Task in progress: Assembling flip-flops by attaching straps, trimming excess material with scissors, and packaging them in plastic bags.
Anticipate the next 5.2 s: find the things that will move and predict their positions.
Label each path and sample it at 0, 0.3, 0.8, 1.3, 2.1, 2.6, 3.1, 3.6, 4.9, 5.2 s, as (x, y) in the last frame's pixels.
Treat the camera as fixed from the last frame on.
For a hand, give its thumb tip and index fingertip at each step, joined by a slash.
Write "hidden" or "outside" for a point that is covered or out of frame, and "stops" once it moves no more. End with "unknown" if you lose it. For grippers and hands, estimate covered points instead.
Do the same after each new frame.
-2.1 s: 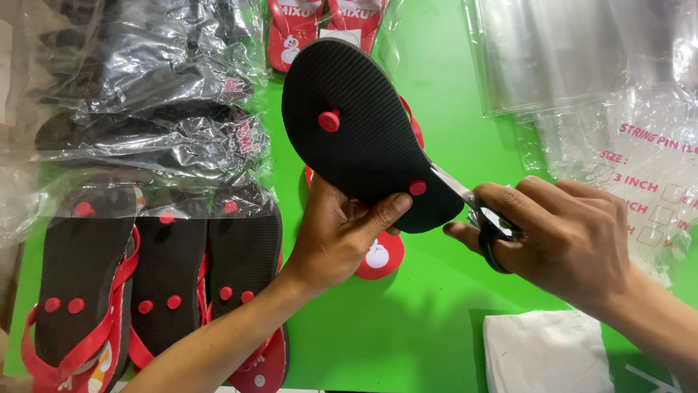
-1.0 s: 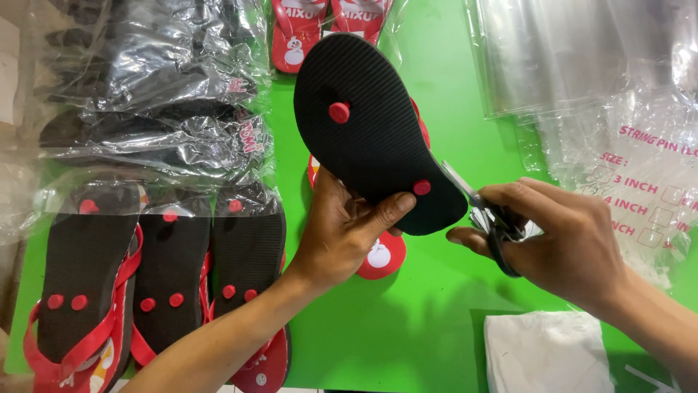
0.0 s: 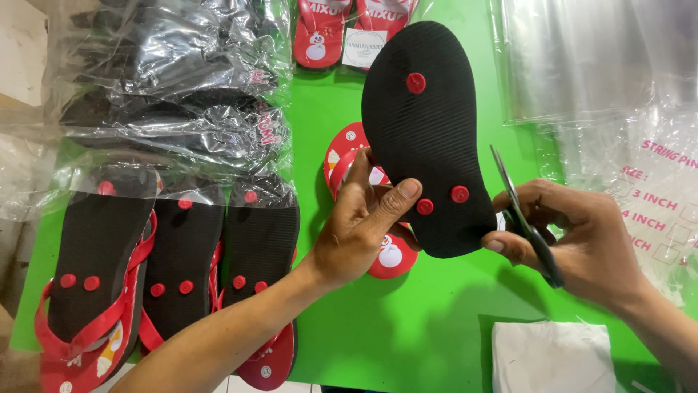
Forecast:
red flip-flop with black sole: (429, 142) (434, 160) (427, 177) (429, 185) (433, 199) (430, 207) (433, 220) (441, 198) (435, 206) (433, 217)
black-handled scissors: (521, 218) (523, 221) (514, 234) (504, 243) (547, 197) (547, 225) (555, 227) (559, 229) (519, 223) (495, 228)
left hand: (414, 184)/(407, 161) (416, 206)/(414, 157) (426, 209)/(384, 143) (418, 213)/(377, 131) (375, 196)/(387, 155) (388, 177)/(401, 179) (384, 173)/(396, 189) (372, 178)/(371, 129) (438, 220)/(374, 172) (444, 229)/(384, 182)
right hand: (488, 243)/(496, 216) (485, 245)/(487, 197) (488, 231)/(498, 203) (503, 214)/(500, 206) (500, 229)/(497, 199) (502, 245)/(507, 207) (504, 248)/(510, 217) (509, 235)/(528, 196) (493, 259)/(521, 197) (497, 228)/(509, 207)

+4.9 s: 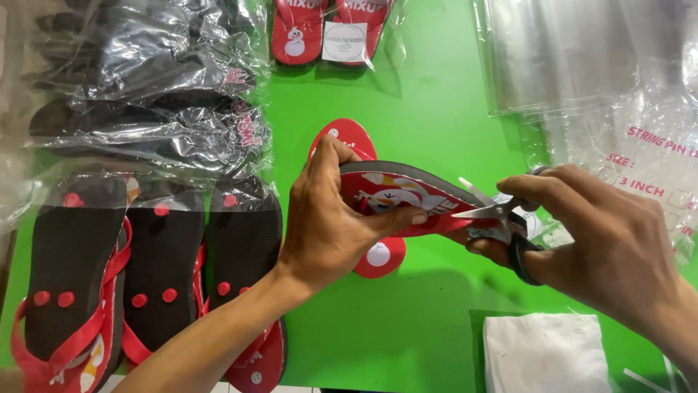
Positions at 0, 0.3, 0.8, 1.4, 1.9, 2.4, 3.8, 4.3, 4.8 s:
red flip-flop with black sole: (420, 202) (418, 212) (419, 216) (421, 216) (424, 220) (420, 220) (421, 228) (423, 231) (425, 233)
black-handled scissors: (507, 215) (484, 220) (478, 218) (476, 216) (479, 216) (477, 218) (481, 219) (513, 216) (498, 211)
left hand: (423, 216)/(356, 169) (430, 225)/(367, 179) (428, 224)/(369, 180) (428, 229)/(369, 181) (433, 233)/(375, 182) (430, 230)/(371, 182) (427, 238)/(376, 191) (429, 241)/(376, 191) (431, 243)/(380, 194)
right hand: (482, 253)/(509, 188) (486, 221)/(497, 199) (479, 220)/(486, 194) (484, 222)/(485, 200) (489, 246)/(488, 194) (470, 230)/(490, 209) (490, 261)/(495, 210) (498, 267)/(490, 205) (521, 236)/(494, 195)

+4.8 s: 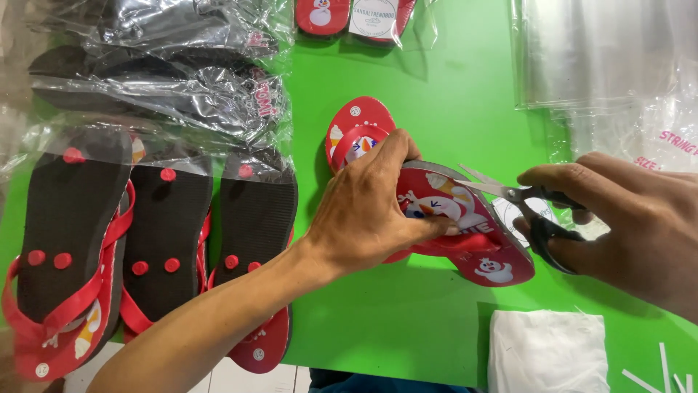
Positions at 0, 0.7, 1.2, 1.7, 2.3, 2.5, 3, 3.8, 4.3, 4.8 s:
red flip-flop with black sole: (455, 218) (462, 221) (469, 217) (466, 218) (465, 182) (474, 163) (498, 165) (494, 176) (497, 174) (513, 193)
black-handled scissors: (526, 203) (535, 206) (521, 234) (521, 237) (615, 197) (666, 161) (697, 159) (692, 179) (680, 187) (685, 231)
left hand: (461, 229)/(411, 175) (465, 232)/(418, 178) (466, 218)/(423, 182) (465, 220)/(420, 183) (450, 185)/(404, 154) (436, 165)/(384, 134) (438, 177)/(406, 153) (430, 172)/(398, 148) (413, 172)/(398, 159) (411, 172)/(398, 155)
right hand: (545, 230)/(525, 187) (523, 226)/(522, 192) (544, 249)/(528, 225) (495, 285)/(526, 229) (560, 235)/(585, 165) (592, 207)/(611, 146) (617, 195)/(645, 131) (609, 211)/(648, 142) (604, 208)/(658, 140) (631, 254)/outside

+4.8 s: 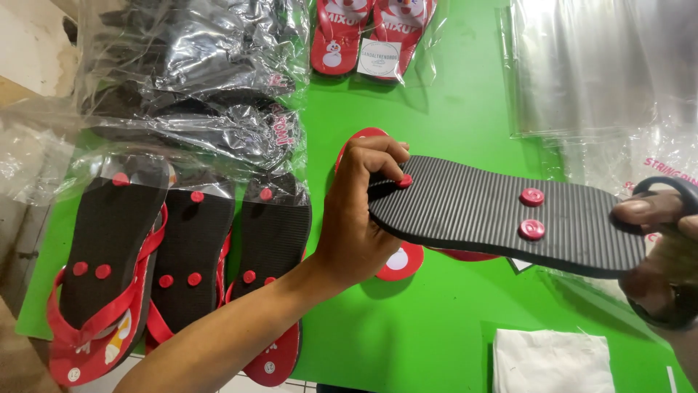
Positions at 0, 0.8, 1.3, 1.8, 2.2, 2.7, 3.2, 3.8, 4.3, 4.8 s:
red flip-flop with black sole: (504, 214) (554, 189) (532, 193) (533, 156) (550, 169) (558, 177) (565, 194) (555, 177) (485, 138) (454, 152)
black-handled scissors: (671, 251) (684, 227) (668, 150) (590, 212) (525, 263) (525, 262) (523, 264) (521, 257) (570, 232) (481, 194)
left hand: (409, 194)/(397, 179) (465, 276)/(440, 163) (453, 242)/(469, 184) (448, 227)/(439, 171) (452, 234)/(442, 190) (453, 239)/(447, 196) (453, 235)/(458, 204) (454, 238)/(457, 192) (436, 205)/(435, 141) (438, 209)/(430, 142)
right hand: (625, 274)/(693, 220) (674, 170)/(661, 165) (622, 136)/(647, 105) unknown

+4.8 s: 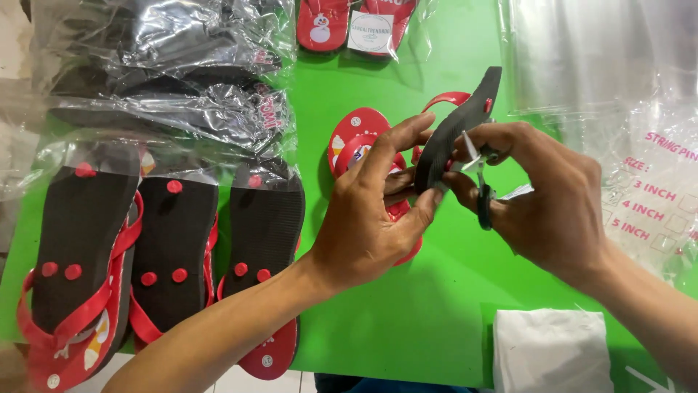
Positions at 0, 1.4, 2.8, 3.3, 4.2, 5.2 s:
red flip-flop with black sole: (454, 131) (481, 211) (498, 163) (500, 161) (501, 167) (501, 186)
black-handled scissors: (481, 175) (548, 120) (585, 251) (569, 275) (570, 245) (554, 260)
left hand: (439, 192)/(430, 120) (454, 217)/(438, 192) (452, 241)/(439, 258) (461, 246)/(476, 251) (462, 241)/(498, 254) (465, 252)/(499, 265)
right hand: (448, 183)/(467, 139) (495, 183)/(491, 131) (517, 258)/(544, 215) (504, 276)/(539, 255) (560, 271)/(586, 226) (550, 271)/(554, 228)

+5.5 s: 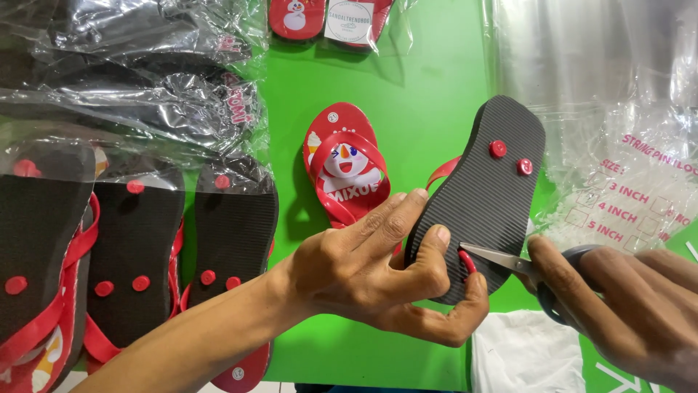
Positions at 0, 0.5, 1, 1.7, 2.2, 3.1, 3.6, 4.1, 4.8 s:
red flip-flop with black sole: (481, 199) (479, 203) (478, 209) (506, 206) (516, 197) (497, 159) (507, 158) (425, 200) (437, 205)
black-handled scissors: (532, 270) (529, 270) (524, 270) (577, 255) (602, 212) (581, 193) (594, 197) (519, 183) (516, 201)
left hand: (445, 264)/(481, 282) (447, 269)/(478, 282) (445, 261)/(479, 282) (457, 293)/(484, 301) (477, 299)/(484, 299) (448, 260)/(444, 151) (428, 235)/(420, 139) (423, 200)/(422, 175) (442, 245)/(415, 198)
right hand: (535, 278)/(536, 240) (534, 286)/(538, 247) (525, 286)/(531, 248) (525, 286)/(551, 235) (538, 249)/(544, 214) (508, 221)/(526, 178) (512, 225)/(533, 180) (486, 229)/(475, 186) (465, 234)/(470, 172)

